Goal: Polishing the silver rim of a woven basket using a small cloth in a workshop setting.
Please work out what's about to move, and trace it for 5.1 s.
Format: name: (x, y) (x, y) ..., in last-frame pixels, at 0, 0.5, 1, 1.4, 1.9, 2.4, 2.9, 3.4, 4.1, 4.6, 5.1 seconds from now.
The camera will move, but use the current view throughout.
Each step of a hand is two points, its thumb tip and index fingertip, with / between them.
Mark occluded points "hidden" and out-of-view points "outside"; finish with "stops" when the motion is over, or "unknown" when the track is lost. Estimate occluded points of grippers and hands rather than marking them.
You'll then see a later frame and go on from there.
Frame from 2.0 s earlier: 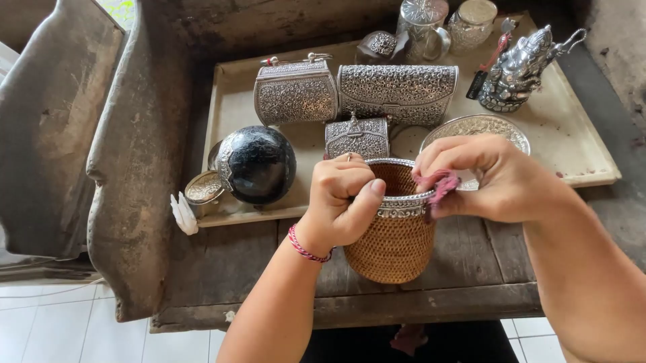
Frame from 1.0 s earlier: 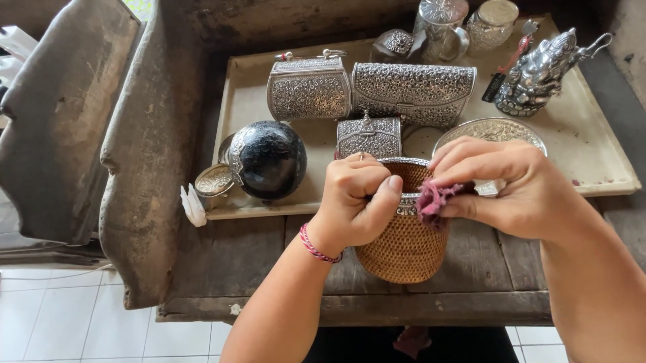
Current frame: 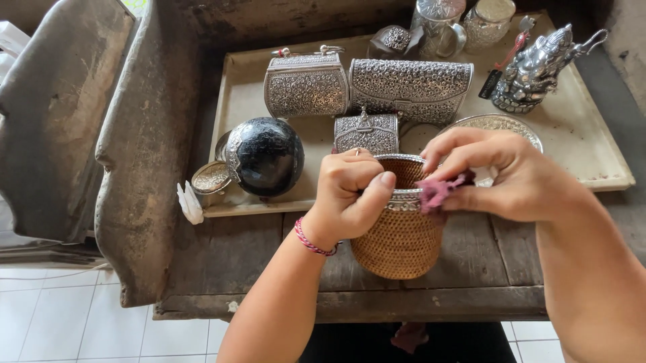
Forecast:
woven basket with silver rim: (398, 220) (399, 220) (399, 220) (397, 219) (400, 219) (400, 220) (400, 222) (398, 218) (405, 213) (409, 211) (406, 216)
small maroon polishing cloth: (439, 192) (429, 199) (420, 194) (421, 193) (424, 189) (424, 187) (425, 192) (439, 189) (443, 191) (436, 187) (433, 195)
left hand: (390, 171)/(358, 201) (395, 174)/(364, 202) (392, 170)/(362, 200) (387, 169)/(357, 196) (391, 169)/(361, 198) (393, 172)/(365, 200) (395, 172)/(368, 201) (385, 168)/(357, 197) (380, 167)/(371, 189) (405, 177)/(362, 205) (406, 181)/(361, 205)
right hand: (440, 205)/(428, 189) (427, 218)/(419, 198) (417, 211)/(414, 190) (408, 206)/(405, 187) (419, 203)/(408, 192) (415, 200)/(425, 196) (412, 210)/(417, 199) (432, 207)/(421, 191) (446, 202)/(434, 191) (436, 202)/(423, 190) (432, 217)/(419, 192)

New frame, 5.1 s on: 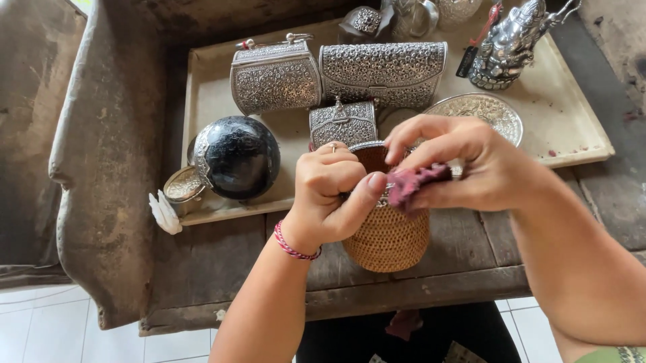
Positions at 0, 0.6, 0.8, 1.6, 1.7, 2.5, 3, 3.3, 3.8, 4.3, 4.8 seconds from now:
woven basket with silver rim: (384, 210) (383, 210) (384, 212) (378, 211) (376, 210) (374, 210) stops
small maroon polishing cloth: (412, 185) (430, 175) (411, 186) (418, 186) (422, 172) (419, 191) (413, 192) (406, 194) (405, 195) (414, 191) (427, 176)
left hand: (380, 174)/(337, 202) (380, 176)/(341, 203) (383, 176)/(343, 204) (368, 176)/(332, 200) (361, 172)/(324, 196) (377, 167)/(341, 204) (369, 167)/(335, 200) (370, 168)/(340, 200) (368, 166)/(336, 199) (361, 167)/(329, 196) (357, 165)/(340, 190)
right hand: (412, 208)/(397, 182) (423, 195)/(405, 170) (400, 214)/(381, 162) (416, 197)/(400, 184) (423, 182)/(399, 171) (415, 209)/(406, 193) (408, 209)/(400, 199) (386, 217)/(398, 202) (393, 219)/(392, 201) (406, 214)/(394, 195) (422, 188)/(407, 179)

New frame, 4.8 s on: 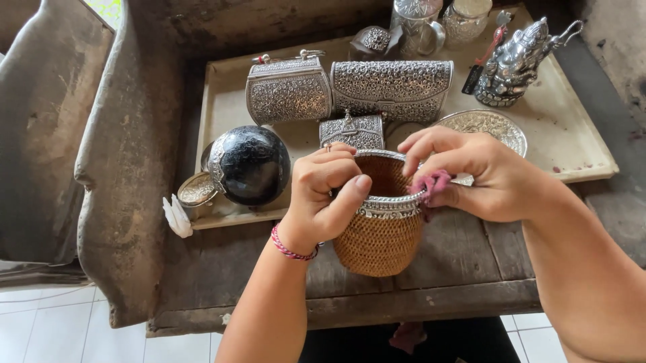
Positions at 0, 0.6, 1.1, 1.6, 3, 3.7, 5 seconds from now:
woven basket with silver rim: (378, 215) (398, 226) (400, 231) (399, 228) (391, 228) (381, 229) (384, 222)
small maroon polishing cloth: (432, 188) (426, 197) (443, 197) (432, 188) (429, 200) (412, 210) (420, 206)
left hand: (365, 175)/(348, 199) (381, 182)/(359, 213) (391, 201)/(364, 223) (392, 202)/(358, 222) (402, 185)/(375, 217) (391, 183)/(360, 218) (393, 177)/(368, 212)
right hand: (427, 199)/(413, 190) (418, 218)/(411, 197) (438, 208)/(420, 195) (433, 206)/(426, 189) (412, 221)/(427, 212) (391, 237)/(403, 214) (395, 232)/(415, 214)

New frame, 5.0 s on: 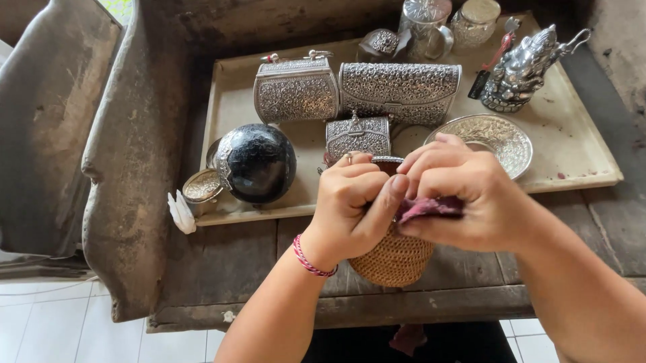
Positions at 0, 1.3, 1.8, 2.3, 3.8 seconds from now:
small maroon polishing cloth: (425, 209) (424, 211) (424, 210) (441, 199) (432, 214)
left hand: (400, 179)/(374, 213) (390, 177)/(358, 208) (383, 175)/(350, 203) (398, 182)/(385, 203) (387, 182)/(348, 206)
right hand: (400, 234)/(420, 216) (424, 229)/(409, 213) (422, 225)/(411, 213) (439, 208)/(427, 197) (434, 228)/(410, 212)

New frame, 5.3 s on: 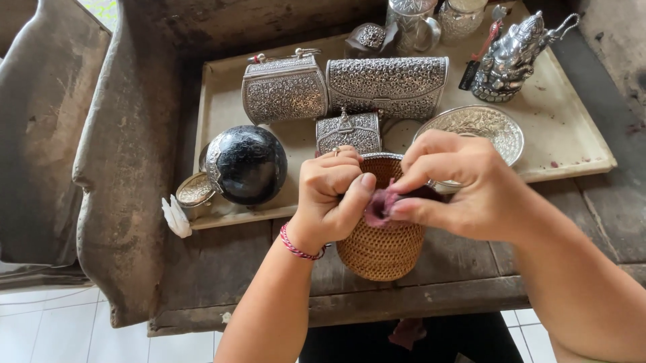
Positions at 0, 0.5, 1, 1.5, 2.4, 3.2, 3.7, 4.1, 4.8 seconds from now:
woven basket with silver rim: (381, 220) (379, 218) (380, 218) (379, 216) (380, 214) (374, 217) (374, 216) (399, 215) (395, 215)
small maroon polishing cloth: (385, 207) (391, 202) (399, 200) (425, 193) (389, 205) (424, 192) (421, 188) (426, 203) (406, 204)
left hand: (371, 171)/(346, 204) (366, 170)/(341, 201) (364, 168)/(339, 199) (363, 168)/(372, 181) (376, 170)/(354, 206) (362, 171)/(331, 200) (354, 170)/(333, 199) (388, 179)/(362, 212) (381, 175)/(358, 210)
right hand: (397, 217)/(392, 195) (395, 219)/(387, 190) (403, 215)/(391, 192) (425, 197)/(420, 195) (383, 218)/(375, 198) (427, 197)/(407, 180) (424, 191)/(405, 180) (425, 207)/(422, 199) (400, 222)/(392, 200)

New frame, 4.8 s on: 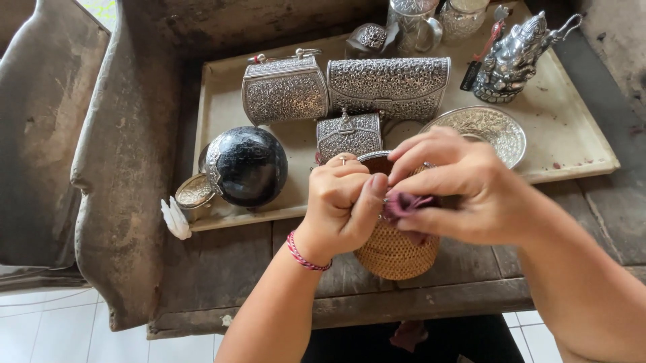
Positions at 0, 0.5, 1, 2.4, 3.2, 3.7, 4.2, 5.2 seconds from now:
woven basket with silver rim: (395, 218) (391, 219) (388, 220) (382, 221) (375, 220) (377, 219) (387, 217) (388, 217)
small maroon polishing cloth: (406, 207) (419, 205) (413, 209) (397, 213) (427, 193) (429, 190) (408, 207) (436, 198)
left hand: (380, 178)/(357, 213) (372, 174)/(348, 210) (366, 174)/(339, 206) (373, 173)/(345, 209) (357, 170)/(328, 201) (354, 173)/(326, 201) (382, 177)/(359, 213) (378, 176)/(351, 213)
right hand: (400, 225)/(391, 202) (420, 215)/(404, 203) (409, 223)/(399, 217) (389, 229)/(385, 209) (426, 198)/(404, 180) (424, 194)/(402, 184) (402, 221)/(413, 203) (429, 208)/(405, 180)

